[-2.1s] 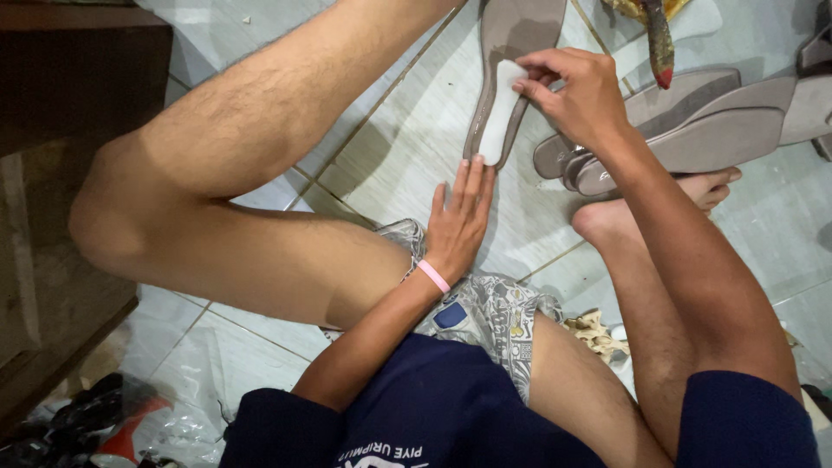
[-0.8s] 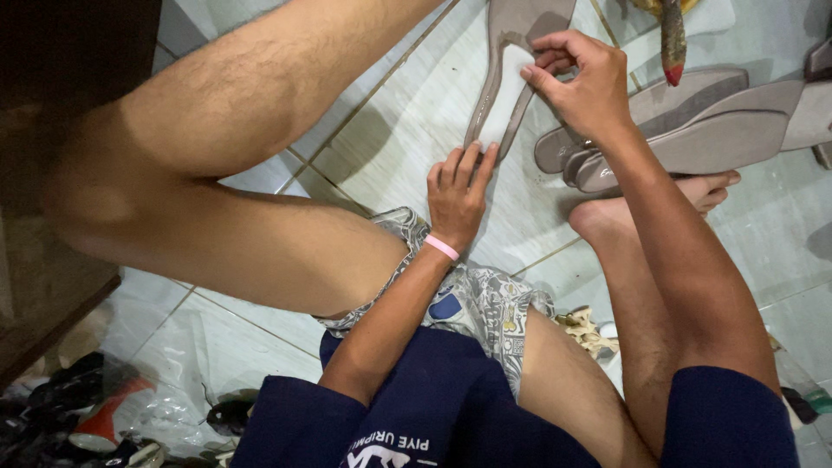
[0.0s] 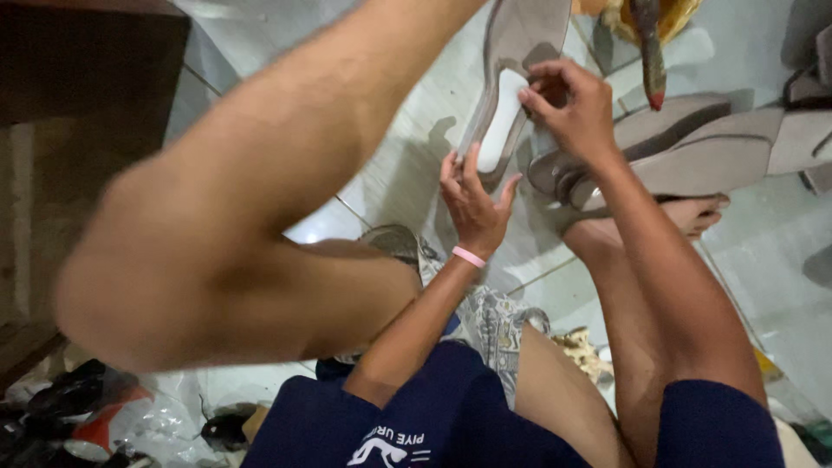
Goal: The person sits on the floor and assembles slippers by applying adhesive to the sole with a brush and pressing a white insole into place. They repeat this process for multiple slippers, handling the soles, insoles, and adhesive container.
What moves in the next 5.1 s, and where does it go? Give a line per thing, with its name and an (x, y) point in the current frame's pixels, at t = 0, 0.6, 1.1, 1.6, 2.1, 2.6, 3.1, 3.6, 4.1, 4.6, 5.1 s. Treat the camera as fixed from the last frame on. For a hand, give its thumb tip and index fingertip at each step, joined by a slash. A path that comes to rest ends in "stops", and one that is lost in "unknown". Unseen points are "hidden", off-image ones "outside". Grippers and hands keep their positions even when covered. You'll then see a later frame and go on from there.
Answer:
taupe slipper sole: (515, 68) (560, 77) (661, 169) outside (797, 226) (826, 221) (812, 223) (815, 227) (813, 227) (794, 224) (802, 224)
white foam insole pad: (502, 120) (551, 116) (598, 220) outside (753, 243) (790, 244) (770, 251) (777, 256) (774, 255) (755, 252) (763, 254)
left hand: (513, 178)/(470, 147) (568, 138)/(502, 118) (578, 297)/(539, 246) outside (734, 274)/(741, 216) (737, 275)/(775, 223) (718, 288)/(751, 238) (739, 246)/(784, 235) (749, 258)/(787, 239) (727, 259)/(769, 246) (724, 262)/(764, 248)
right hand: (513, 85)/(525, 61) (567, 118)/(554, 117) (678, 272)/(662, 262) (742, 302)/(733, 289) (776, 293)/(788, 279) outside outside (830, 246)/outside (794, 247)/(827, 235) (726, 268)/(777, 240) (744, 270)/(803, 236)

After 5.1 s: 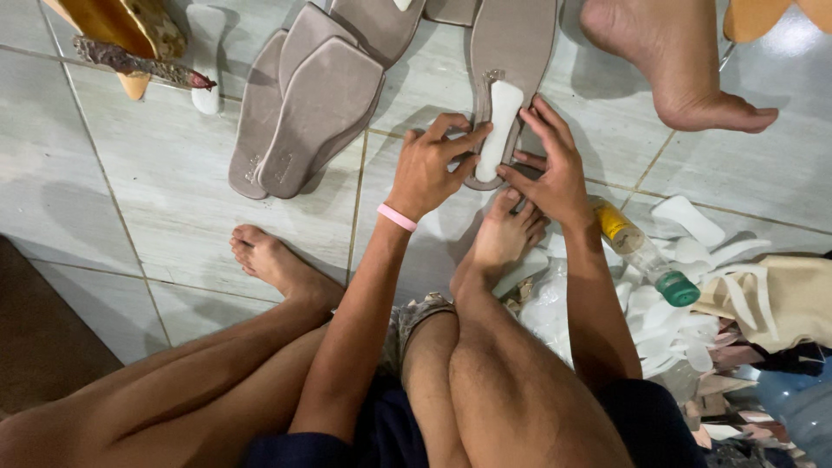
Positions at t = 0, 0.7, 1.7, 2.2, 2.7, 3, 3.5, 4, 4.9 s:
left hand: (480, 159)/(497, 123) (477, 161)/(498, 114) (478, 147)/(497, 96) (465, 143)/(494, 99) (484, 175)/(500, 98) (482, 175)/(499, 96) (483, 176)/(504, 90) (483, 175)/(508, 85) (488, 178)/(478, 111)
right hand: (486, 162)/(508, 89) (489, 163)/(507, 93) (503, 143)/(511, 87) (491, 160)/(501, 96) (485, 164)/(500, 92) (482, 162)/(497, 90) (481, 164)/(500, 91) (488, 160)/(504, 90) (493, 150)/(501, 86)

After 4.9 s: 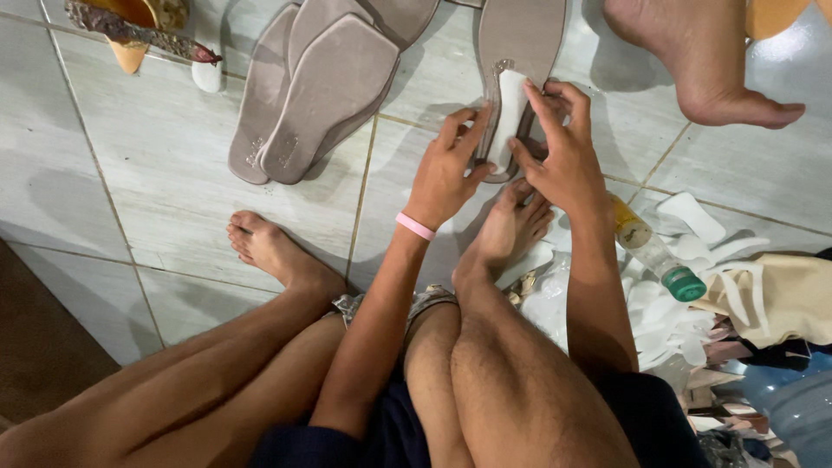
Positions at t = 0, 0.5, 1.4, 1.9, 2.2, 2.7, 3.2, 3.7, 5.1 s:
white foam insole pad: (507, 121) (506, 119) (506, 119) (508, 119) (509, 119) (509, 118) (509, 116) (509, 117) (520, 97)
left hand: (498, 168)/(493, 98) (502, 150)/(498, 87) (501, 163)/(496, 91) (504, 161)/(499, 90) (494, 152)/(498, 91) (494, 154)/(498, 92) (499, 153)/(502, 91) (495, 159)/(514, 88) (509, 133)/(515, 63)
right hand: (505, 139)/(519, 72) (501, 137)/(512, 67) (498, 132)/(509, 59) (502, 133)/(514, 55) (512, 153)/(534, 59) (499, 145)/(520, 71) (493, 141)/(511, 69) (506, 146)/(543, 62) (507, 145)/(534, 65)

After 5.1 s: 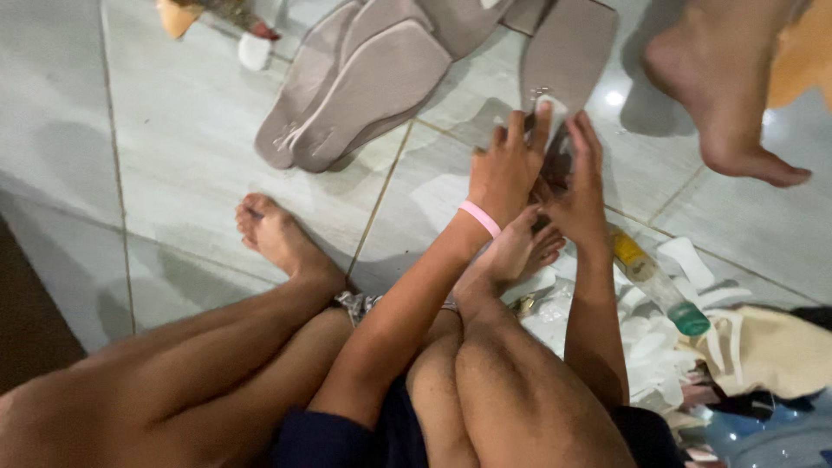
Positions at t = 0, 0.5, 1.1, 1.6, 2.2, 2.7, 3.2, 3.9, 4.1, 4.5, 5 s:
taupe slipper sole: (562, 91) (557, 119) (221, 89) (170, 102) stops
white foam insole pad: (547, 127) (538, 166) (359, 148) (193, 131) stops
red-tipped glue brush: (237, 14) (237, 14) (237, 14) (237, 14) outside outside outside outside outside outside outside
orange insole piece: (177, 18) (177, 18) (177, 18) (177, 18) (177, 18) (177, 18) outside (213, 44) stops
left hand: (529, 160)/(547, 96) (544, 160)/(527, 133) (225, 99)/(186, 63) outside (118, 70)/(75, 40) outside outside (322, 100)/(273, 62) (330, 113)/(295, 74) (338, 140)/(324, 84) (351, 143)/(335, 94)
right hand: (529, 170)/(569, 100) (550, 172)/(578, 127) (510, 174)/(524, 144) (435, 49)/(431, 5) (244, 43)/outside outside outside outside outside outside outside

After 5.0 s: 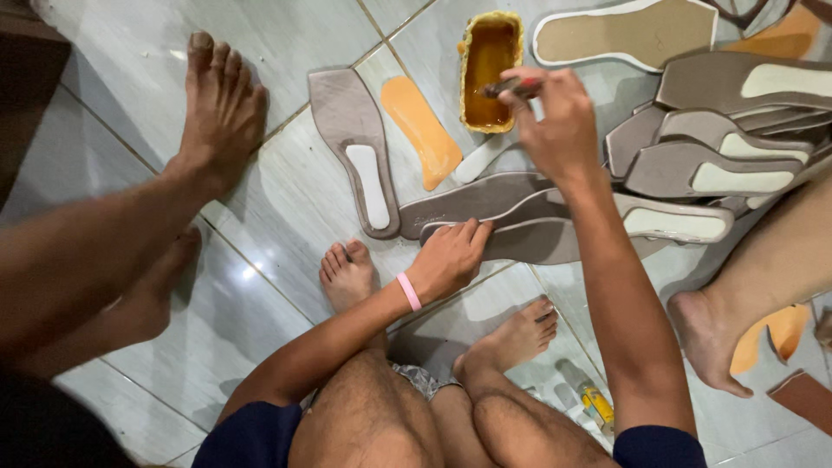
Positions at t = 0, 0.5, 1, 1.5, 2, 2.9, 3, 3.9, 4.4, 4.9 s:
red-tipped glue brush: (512, 87) (557, 82) (688, 223) (544, 230) (502, 287) (538, 229) (524, 231) (516, 267) (550, 216) (503, 269)
taupe slipper sole: (514, 242) (522, 234) (516, 205) stops
left hand: (475, 255)/(489, 221) (480, 280)/(488, 229) (493, 236)/(493, 197) (462, 210)/(494, 202) (456, 208)/(495, 206) (452, 204)/(497, 210) (452, 204)/(497, 208) (451, 205)/(500, 211) (454, 206)/(498, 209) (452, 207)/(491, 207)
right hand: (503, 95)/(510, 75) (545, 83)/(554, 70) (697, 233)/(706, 214) (541, 230)/(551, 220) (503, 288)/(508, 277) (535, 227)/(545, 220) (523, 233)/(531, 223) (510, 262)/(510, 257) (542, 212)/(550, 207) (500, 265)/(507, 247)

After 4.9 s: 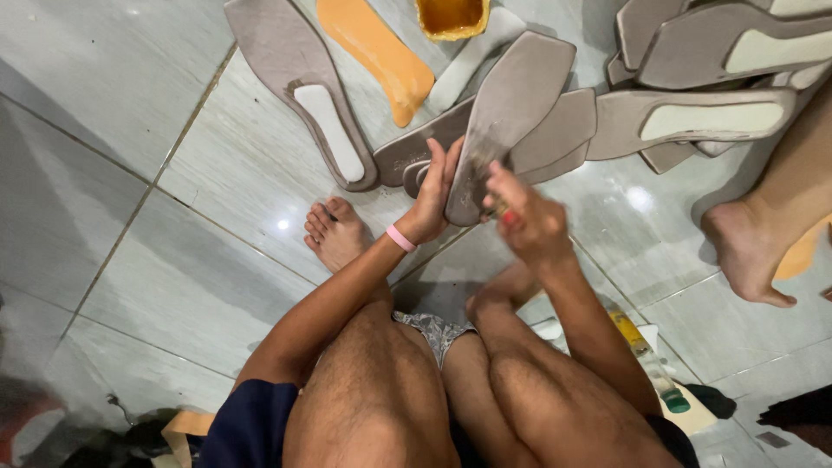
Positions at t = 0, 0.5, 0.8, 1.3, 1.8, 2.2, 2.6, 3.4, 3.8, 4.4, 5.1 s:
red-tipped glue brush: (498, 202) (497, 209) (492, 233) (545, 145) (559, 124) (504, 191) (524, 158) (468, 26) (476, 9) stops
taupe slipper sole: (504, 125) (504, 123) (505, 121) (506, 122) (507, 125) (505, 127) (507, 127) (511, 193) (517, 185) stops
left hand: (427, 138)/(480, 128) (424, 134)/(485, 128) (428, 131)/(489, 128) (431, 130)/(485, 123) (434, 133)/(482, 120) (435, 134)/(482, 124) (436, 135)/(486, 124) (490, 209)/(485, 227) (457, 189)/(467, 149) (473, 180)/(493, 153) (515, 304)/(541, 312)
right hand: (492, 198)/(497, 177) (493, 210)/(497, 195) (486, 230)/(489, 216) (530, 143)/(538, 134) (547, 117)/(558, 106) (502, 185)/(508, 169) (524, 155)/(522, 139) outside (558, 148)/(551, 146) (567, 392)/(579, 389) (505, 388)/(541, 402)

